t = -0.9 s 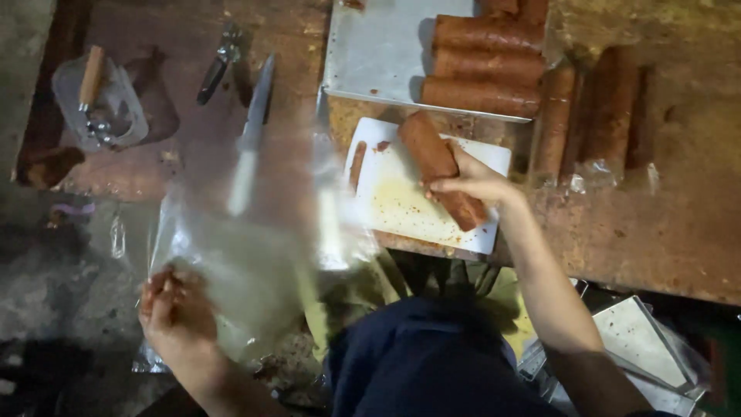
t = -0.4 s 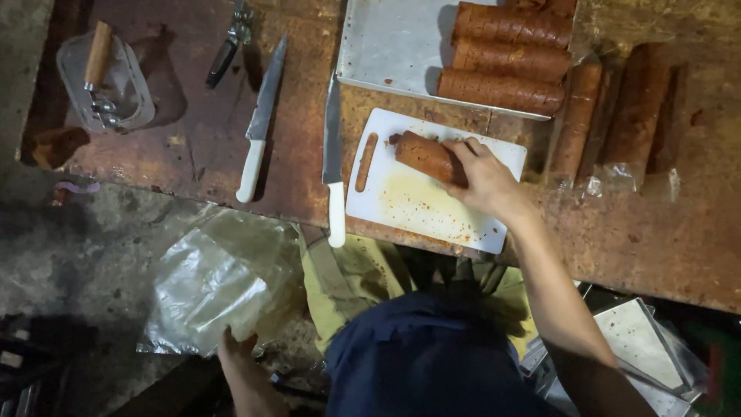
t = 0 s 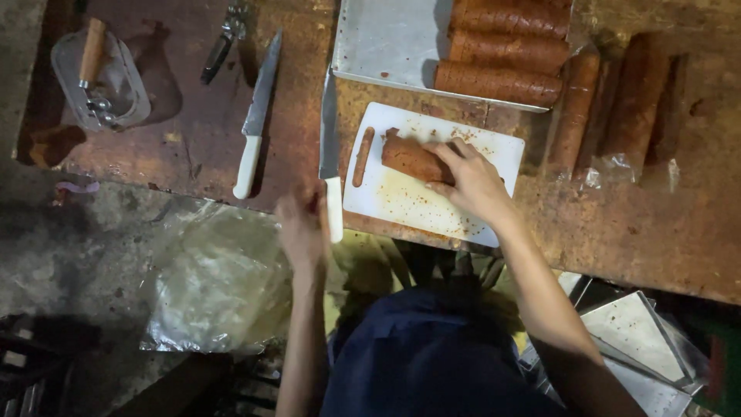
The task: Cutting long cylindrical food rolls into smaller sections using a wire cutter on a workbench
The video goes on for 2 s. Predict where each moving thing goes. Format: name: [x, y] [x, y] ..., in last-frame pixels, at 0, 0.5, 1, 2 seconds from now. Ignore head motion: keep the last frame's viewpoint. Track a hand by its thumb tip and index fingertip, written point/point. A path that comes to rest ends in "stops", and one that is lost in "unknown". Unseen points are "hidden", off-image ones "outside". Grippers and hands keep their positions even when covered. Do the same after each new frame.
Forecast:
long white-handled knife: [330, 155] [360, 178] [418, 116] [432, 118]
left hand: [292, 203]/[276, 202] [368, 221]/[352, 205] [406, 173]/[392, 176] [412, 186]/[395, 190]

